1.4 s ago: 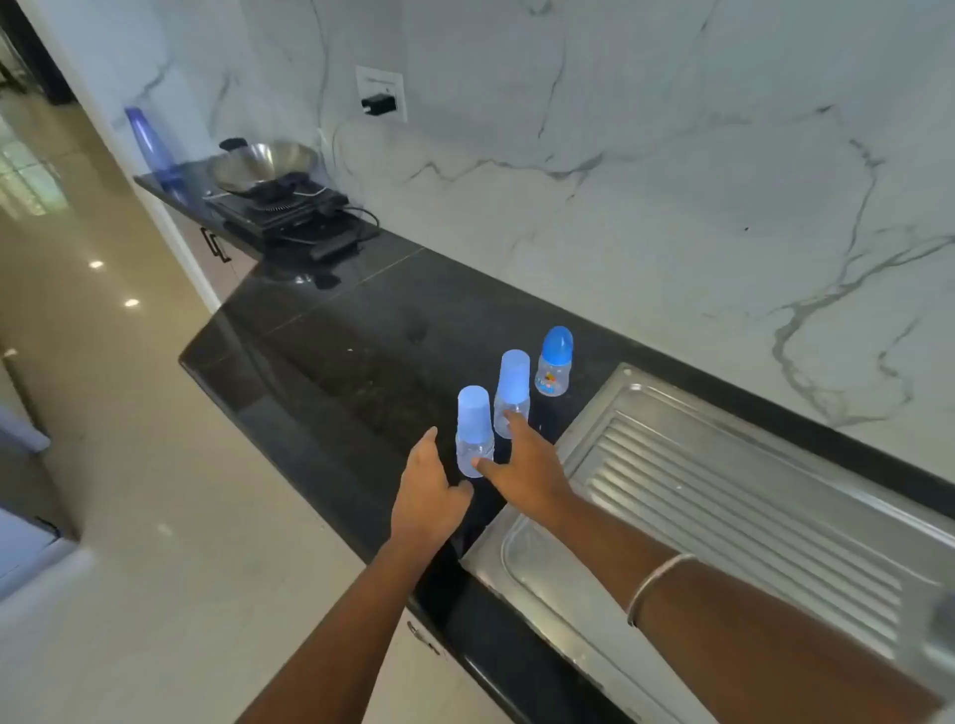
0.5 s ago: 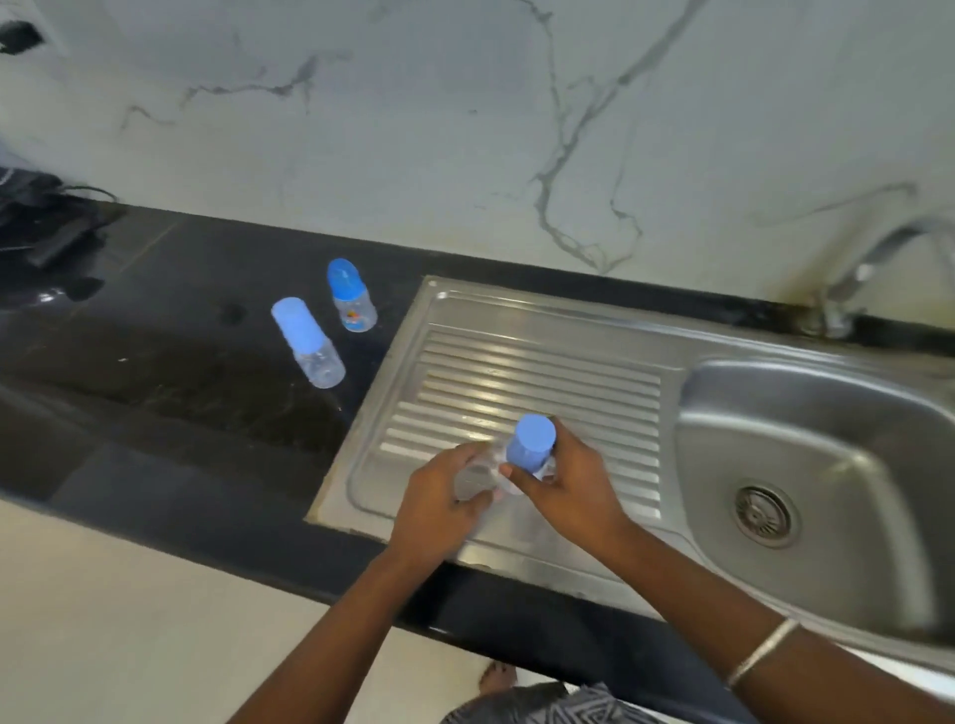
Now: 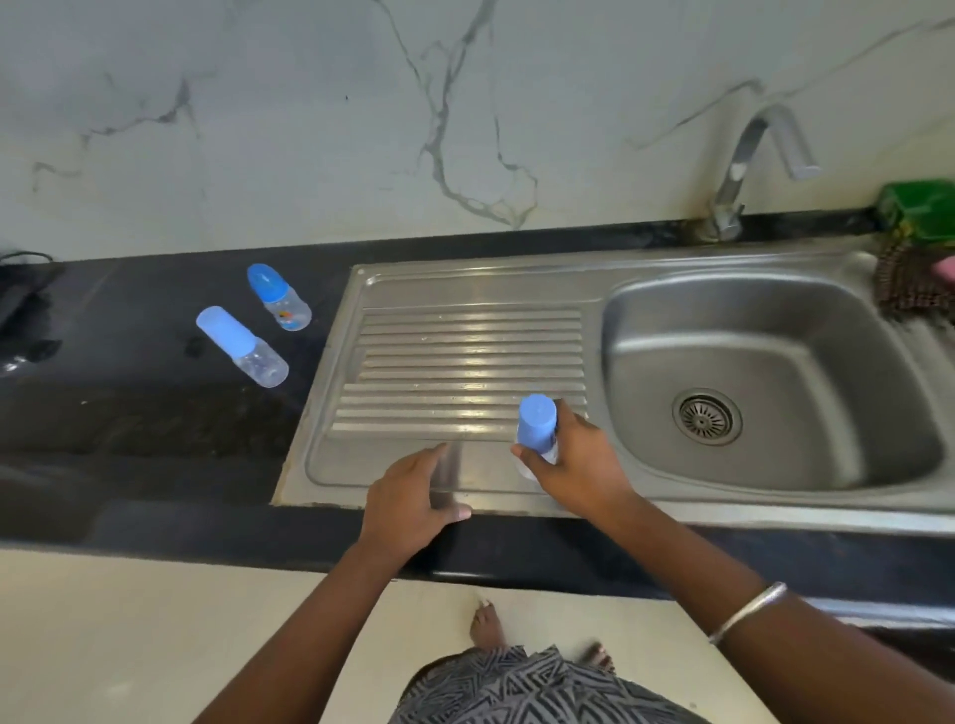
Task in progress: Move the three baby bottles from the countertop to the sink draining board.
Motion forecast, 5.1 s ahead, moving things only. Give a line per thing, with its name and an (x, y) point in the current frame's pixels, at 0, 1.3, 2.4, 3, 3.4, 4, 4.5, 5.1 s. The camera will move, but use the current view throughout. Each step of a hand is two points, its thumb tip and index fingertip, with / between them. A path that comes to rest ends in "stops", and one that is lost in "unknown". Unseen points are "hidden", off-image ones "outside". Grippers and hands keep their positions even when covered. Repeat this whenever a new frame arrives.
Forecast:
clear baby bottle body: (263, 363) (263, 363) (434, 432) (457, 458) hidden hidden hidden (464, 459)
light blue bottle cap: (224, 330) (224, 330) (428, 388) (462, 423) (448, 426) stops
printed baby bottle with blue domed cap: (279, 297) (279, 297) (279, 297) (279, 297) (279, 297) (279, 297) (278, 297) (346, 398)
left hand: (472, 507)/(443, 438) (286, 489)/(252, 417) (322, 495)/(309, 416) (336, 495)/(324, 413) (317, 457)/(293, 389) (294, 435)/(266, 372) (296, 435)/(264, 368) (294, 439)/(272, 362)
right hand: (517, 445)/(537, 413) (271, 398)/(296, 365) (408, 428)/(444, 402) (432, 457)/(479, 422) (353, 406)/(375, 363) (270, 345)/(303, 301) (264, 314)/(286, 279) (330, 413)/(366, 376)

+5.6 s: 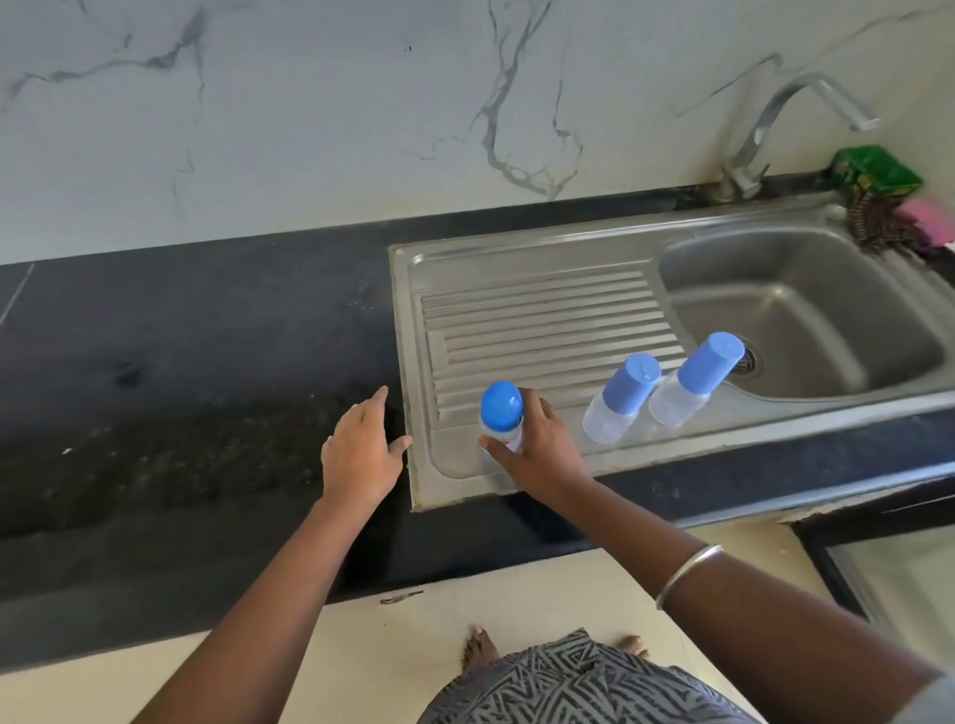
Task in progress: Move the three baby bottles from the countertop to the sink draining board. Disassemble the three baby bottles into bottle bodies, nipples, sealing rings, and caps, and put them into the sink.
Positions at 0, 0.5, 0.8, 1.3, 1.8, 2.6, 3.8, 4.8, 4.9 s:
clear baby bottle body: (676, 400) (676, 400) (676, 400) (682, 396) (764, 333) (803, 349) (759, 356) (818, 320) (826, 316)
light blue bottle cap: (712, 361) (712, 361) (712, 361) (718, 348) (830, 304) (868, 293) (833, 384) hidden hidden
light blue sealing ring: hidden hidden hidden hidden hidden hidden (777, 323) (825, 318) (831, 317)
left hand: (408, 438)/(377, 387) (473, 495)/(465, 495) (614, 508)/(607, 494) (714, 435)/(714, 419) (808, 346)/(770, 310) (870, 312)/(842, 327) (798, 339)/(765, 330) (851, 329)/(832, 314) (860, 326)/(841, 309)
right hand: (483, 439)/(508, 393) (603, 474)/(604, 463) (712, 444)/(733, 423) (704, 375)/(712, 341) (804, 299)/(830, 297) (853, 285)/(852, 295) (815, 382)/(816, 370) (815, 290)/(834, 324) (820, 289)/(839, 322)

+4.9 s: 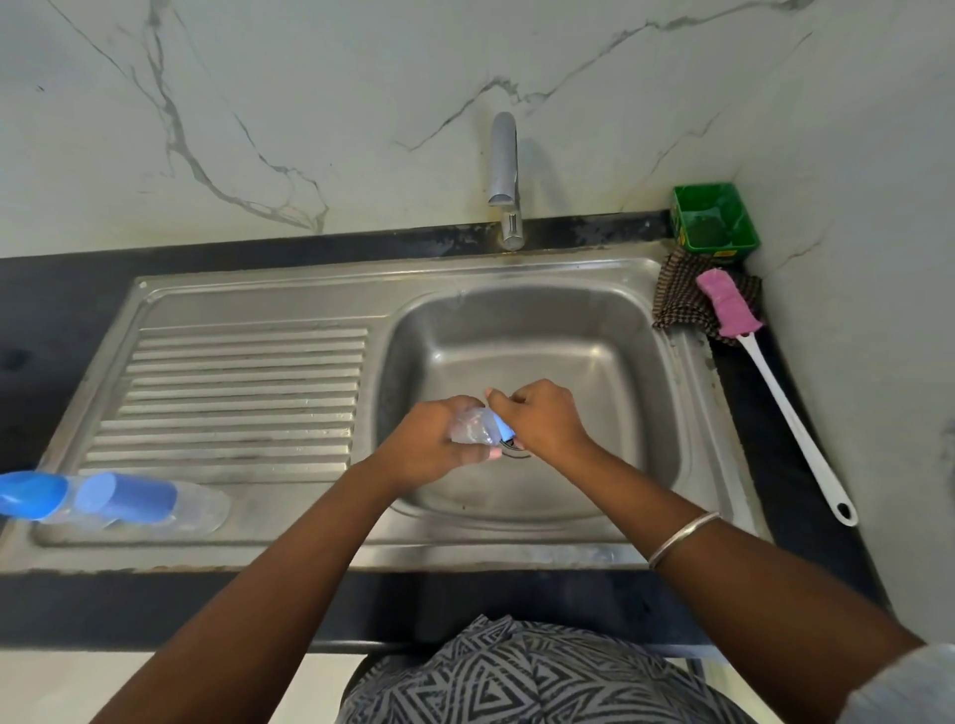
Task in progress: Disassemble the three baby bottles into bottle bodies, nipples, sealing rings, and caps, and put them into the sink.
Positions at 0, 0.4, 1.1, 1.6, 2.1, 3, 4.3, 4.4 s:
clear baby bottle body: (472, 428) (460, 436) (453, 478) (499, 413) stops
light blue sealing ring: (500, 425) (500, 424) (527, 467) (511, 444) (509, 435) (532, 427) (521, 442) (517, 443)
clear bottle nipple: hidden hidden hidden (526, 451) (511, 433) (530, 430) (510, 445) (509, 447)
left hand: (498, 450)/(493, 422) (491, 443)/(488, 430) (450, 480)/(467, 436) (499, 419)/(505, 427) (502, 425)/(511, 426) (535, 427)/(541, 413) (523, 448)/(529, 433) (522, 449)/(524, 434)
right hand: (491, 389)/(516, 432) (482, 404)/(494, 421) (516, 468)/(519, 462) (514, 423)/(505, 432) (515, 430)/(501, 418) (539, 425)/(532, 407) (514, 444)/(520, 425) (509, 448)/(519, 429)

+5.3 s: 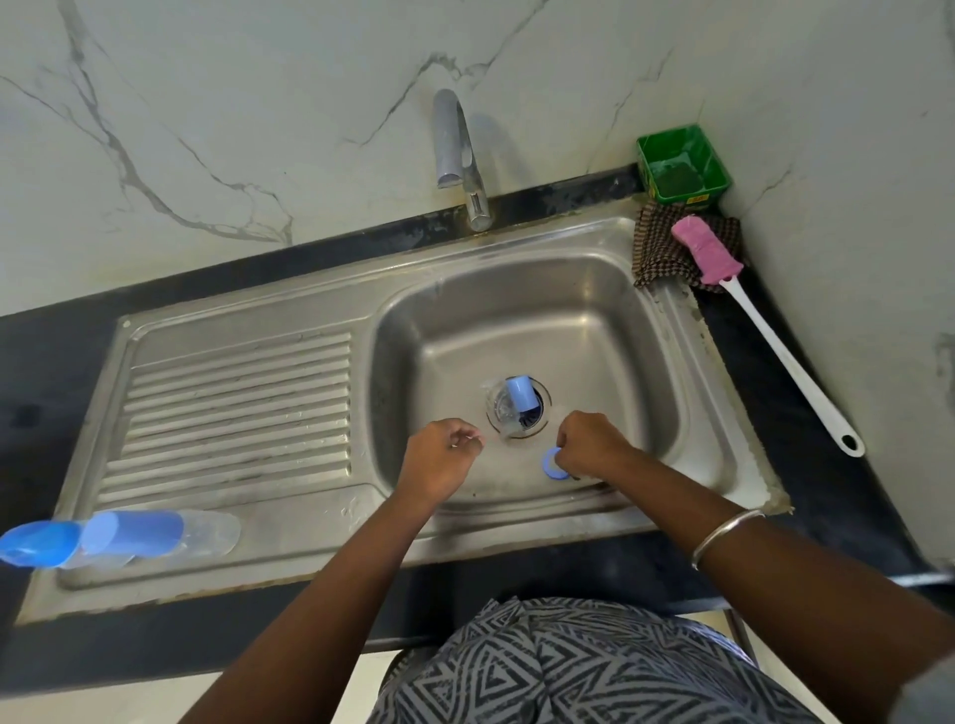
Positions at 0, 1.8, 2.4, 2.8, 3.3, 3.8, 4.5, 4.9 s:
light blue sealing ring: (557, 463) hidden (532, 472) stops
clear baby bottle body: (209, 533) (264, 420) (416, 429) (428, 436) (437, 433) (401, 459) (420, 440) (430, 437)
light blue bottle cap: (131, 533) (241, 412) (420, 419) (441, 412) (458, 424) (444, 419) (563, 461) (534, 466)
left hand: (478, 436)/(480, 437) (319, 471)/(329, 475) (424, 440)/(411, 398) (448, 437)/(442, 429) (455, 443)/(449, 402) (451, 443)/(442, 440) (437, 463)/(423, 423) (441, 460)/(433, 418)
right hand: (569, 459)/(566, 453) (254, 403)/(291, 389) (436, 390)/(440, 404) (436, 386)/(475, 410) (462, 383)/(474, 420) (456, 415)/(459, 406) (560, 460)/(575, 442) (519, 414)/(532, 421)

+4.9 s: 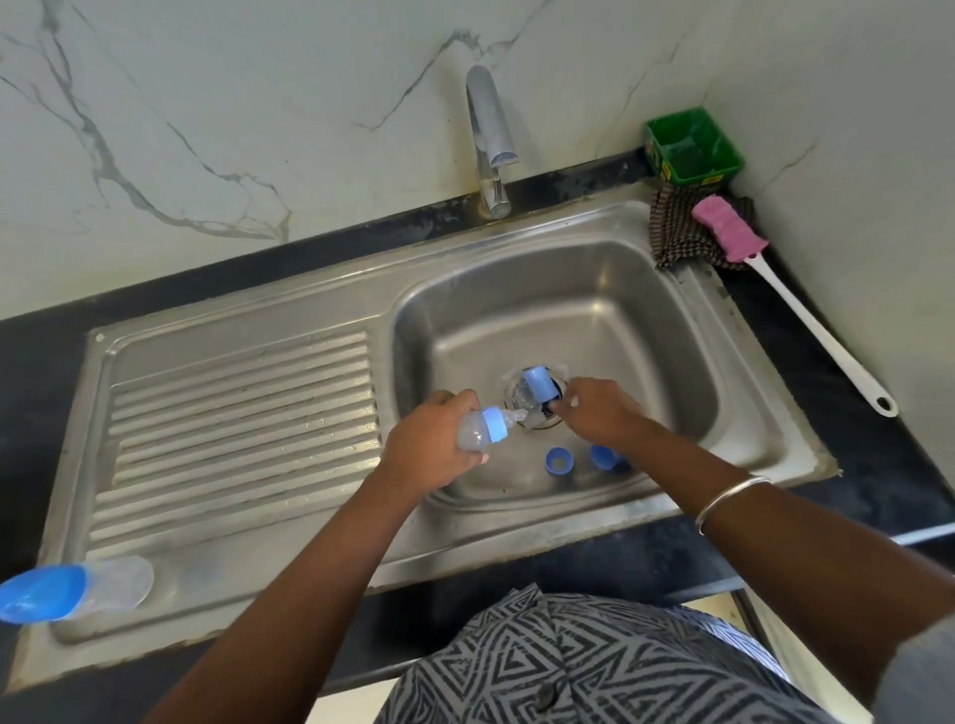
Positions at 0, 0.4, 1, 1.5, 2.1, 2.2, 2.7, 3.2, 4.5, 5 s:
clear baby bottle body: (470, 434) (481, 429) (465, 450) (488, 451) (480, 428) (478, 424) (471, 406) stops
light blue sealing ring: (494, 424) (511, 424) (507, 414) (557, 427) (538, 434) (536, 422) (492, 423) (473, 437) (487, 441) (510, 447)
clear bottle nipple: (516, 415) (522, 411) (531, 404) (576, 414) (536, 418) (529, 419) (491, 422) (470, 438) hidden (480, 435)
left hand: (487, 457)/(473, 414) (503, 457)/(493, 403) (486, 430)/(493, 440) (491, 472)/(487, 442) (481, 419)/(499, 413) (502, 411)/(509, 413) (480, 419)/(488, 418) (467, 433)/(473, 433) (485, 439)/(484, 441) (468, 445)/(477, 427)
right hand: (555, 403)/(566, 410) (495, 393)/(516, 427) (513, 446)/(499, 406) (549, 449)/(551, 412) (525, 428)/(527, 417) (519, 414)/(529, 408) (495, 416)/(480, 418) (466, 435)/(468, 423) (486, 442)/(491, 429) (518, 451)/(514, 437)

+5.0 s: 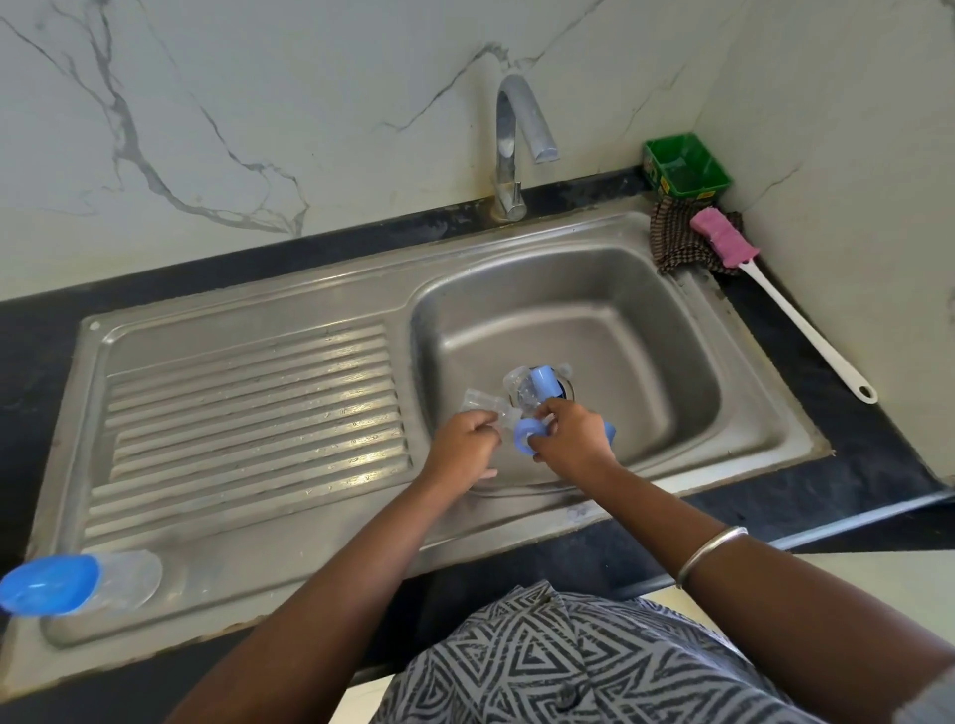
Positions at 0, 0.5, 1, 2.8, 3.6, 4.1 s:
light blue sealing ring: (530, 436) (507, 439) (542, 464) hidden (537, 470) (537, 470)
clear bottle nipple: (503, 424) (485, 442) (480, 429) hidden hidden hidden
printed baby bottle with blue domed cap: (81, 582) (81, 582) (81, 582) (224, 420) (490, 416) (532, 423)
left hand: (493, 433)/(498, 417) (490, 438)/(497, 435) (490, 432)/(487, 427) (286, 481)/(294, 477) (507, 428)/(479, 386) (576, 403)/(557, 424)
right hand: (540, 439)/(535, 426) (516, 441)/(506, 430) (544, 458)/(540, 447) (192, 438)/(206, 396) (481, 358)/(508, 407) (547, 369)/(580, 400)

